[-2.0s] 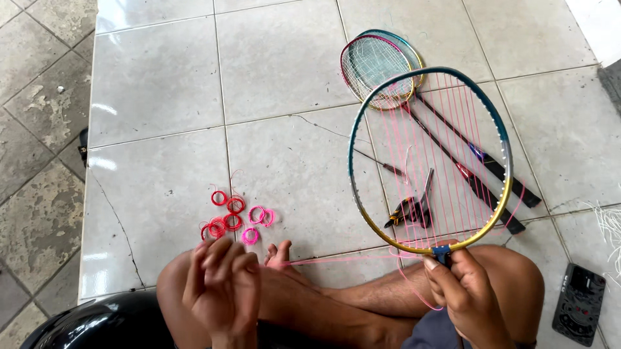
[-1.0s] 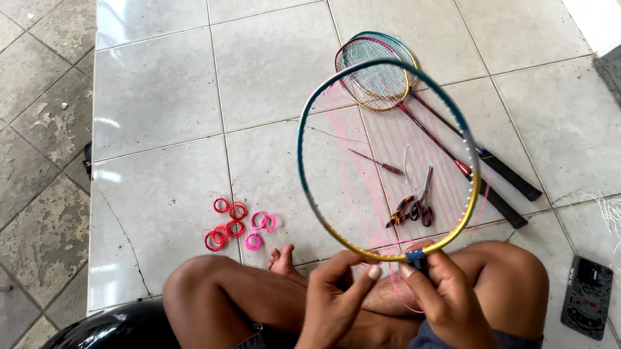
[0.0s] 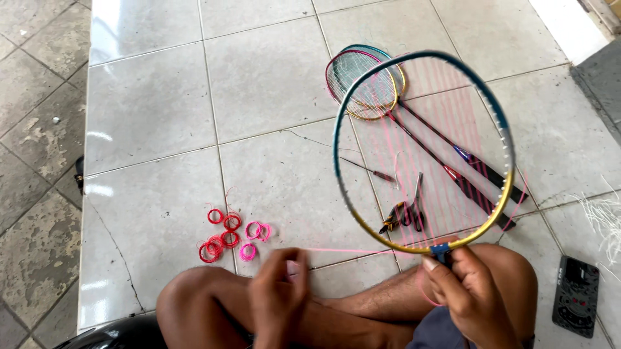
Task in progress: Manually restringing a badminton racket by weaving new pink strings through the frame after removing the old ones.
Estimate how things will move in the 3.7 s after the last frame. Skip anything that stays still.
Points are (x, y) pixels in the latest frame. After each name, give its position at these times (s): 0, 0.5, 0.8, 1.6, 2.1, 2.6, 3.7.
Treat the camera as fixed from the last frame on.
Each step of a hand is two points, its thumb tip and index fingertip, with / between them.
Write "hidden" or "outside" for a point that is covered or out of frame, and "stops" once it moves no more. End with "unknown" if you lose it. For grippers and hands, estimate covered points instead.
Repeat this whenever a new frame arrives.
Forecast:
teal and gold badminton racket with pink strings: (424, 153) (378, 174) (434, 151) (384, 160) (392, 158) (375, 165) (366, 170)
pink racket string: (344, 251) (380, 286) (333, 251) (340, 287) (395, 308) (324, 272) (366, 273)
left hand: (304, 257)/(304, 260) (380, 277)/(378, 280) (292, 256)/(294, 267) (295, 258)/(306, 248) (388, 304)/(393, 325) (300, 260)/(309, 254) (350, 267)/(353, 272)
right hand: (425, 263)/(433, 272) (399, 277)/(392, 272) (427, 264)/(431, 272) (400, 246)/(388, 238) (409, 241)/(404, 247) (389, 260)/(390, 269) (377, 265)/(391, 285)

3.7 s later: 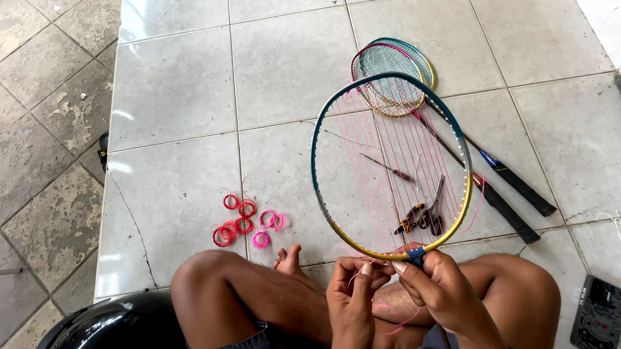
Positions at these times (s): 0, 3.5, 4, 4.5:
teal and gold badminton racket with pink strings: (391, 167) hidden (386, 239) (402, 222)
pink racket string: (383, 271) (320, 325) (333, 324) (372, 319)
left hand: (367, 265)/(369, 270) (297, 203)/(294, 197) (323, 222)/(318, 202) (369, 284)/(358, 256)

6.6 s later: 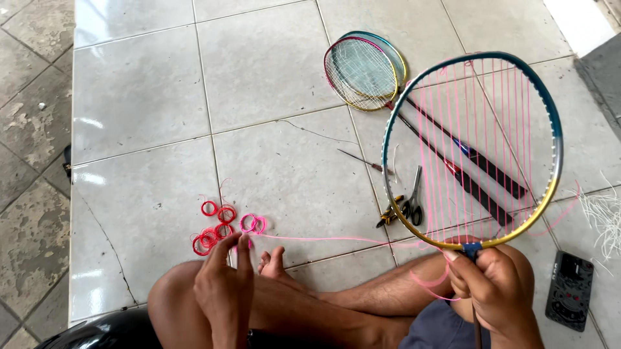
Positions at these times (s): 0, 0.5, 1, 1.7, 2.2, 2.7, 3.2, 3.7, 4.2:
teal and gold badminton racket with pink strings: (472, 152) (425, 163) (415, 165) (423, 161) (388, 177) (398, 174) stops
pink racket string: (335, 239) (357, 266) (347, 276) (382, 275) (397, 282) (359, 306) (391, 304) stops
left hand: (243, 238)/(243, 237) (347, 255)/(354, 262) (339, 263)/(335, 239) (370, 277)/(375, 287) (401, 307)/(404, 325) (304, 263)/(298, 238) (365, 275)/(367, 276) stops
right hand: (448, 254)/(480, 287) (416, 264)/(447, 292) (409, 270)/(436, 293) (418, 252)/(414, 256) (406, 260)/(393, 265) (395, 271)/(433, 293) (402, 275)/(395, 277) (401, 273)/(396, 276) (400, 272)/(403, 279)

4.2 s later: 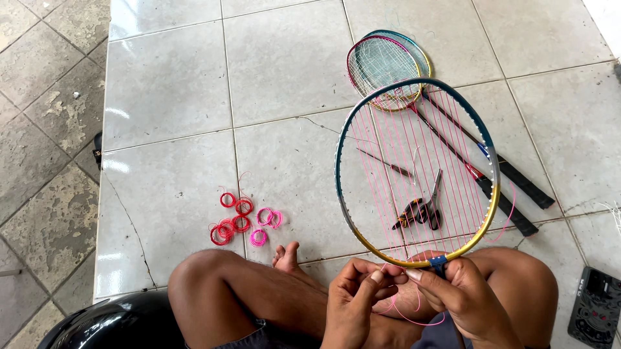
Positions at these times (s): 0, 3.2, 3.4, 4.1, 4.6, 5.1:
teal and gold badminton racket with pink strings: (417, 173) hidden hidden hidden (414, 223) (413, 224)
pink racket string: (403, 302) (359, 260) (359, 260) (360, 325) (385, 318) (390, 321)
left hand: (380, 272)/(381, 276) (303, 197)/(301, 182) (302, 194)/(304, 185) (335, 221)/(330, 197) (371, 289)/(358, 252) (374, 290)/(354, 262)

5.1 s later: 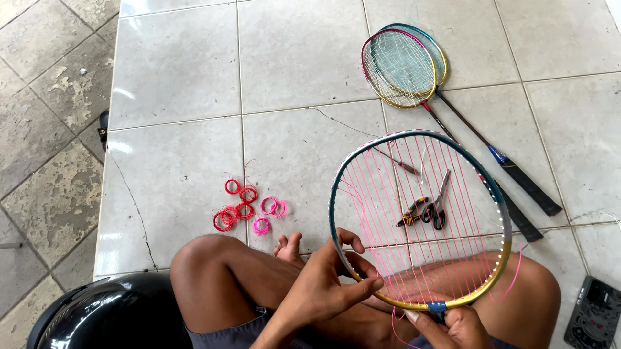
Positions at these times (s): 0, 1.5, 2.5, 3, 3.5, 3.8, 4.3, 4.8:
teal and gold badminton racket with pink strings: (420, 221) (435, 188) (445, 167) (434, 169) (426, 170) (429, 173) (400, 184) (331, 200)
pink racket string: (396, 315) (373, 253) hidden hidden (414, 281) (406, 293) (436, 299) (404, 273)
left hand: (380, 283)/(362, 255) (382, 265)/(392, 271) unknown
right hand: (407, 313)/(397, 306) (425, 277)/(467, 302) (435, 243)/(422, 253) (456, 291)/(466, 290) (404, 260)/(401, 256) (409, 267)/(403, 263) (430, 275)/(417, 273) (405, 274)/(401, 280)

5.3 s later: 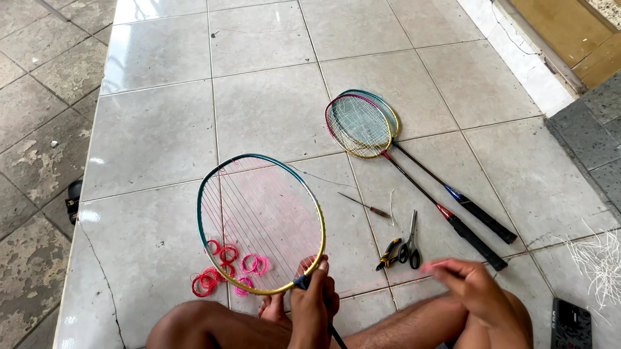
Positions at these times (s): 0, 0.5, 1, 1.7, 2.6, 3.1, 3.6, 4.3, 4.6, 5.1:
teal and gold badminton racket with pink strings: (262, 224) (230, 223) (261, 223) (276, 230) (275, 230) (278, 227) (281, 227) (283, 226) (261, 228) (256, 232)
pink racket string: (388, 283) (372, 261) (370, 268) (341, 285) (346, 283) (336, 267) (334, 264) (331, 265) (345, 278) (371, 271)
left hand: (325, 264)/(326, 264) (293, 261)/(294, 259) (314, 259)/(312, 259) (327, 267)/(329, 268) (330, 270)/(332, 271) (333, 274)/(331, 277) (331, 272)/(334, 276) (334, 269)/(336, 269) (312, 263)/(311, 252) (311, 265)/(313, 259)
right hand: (429, 269)/(423, 266) (432, 234)/(433, 235) (394, 237)/(397, 239) (339, 263)/(333, 267) (350, 255)/(343, 257) (338, 257)/(332, 259) (334, 258)/(331, 261) (340, 252)/(336, 251) (362, 278)/(359, 281) (413, 248)/(431, 259)

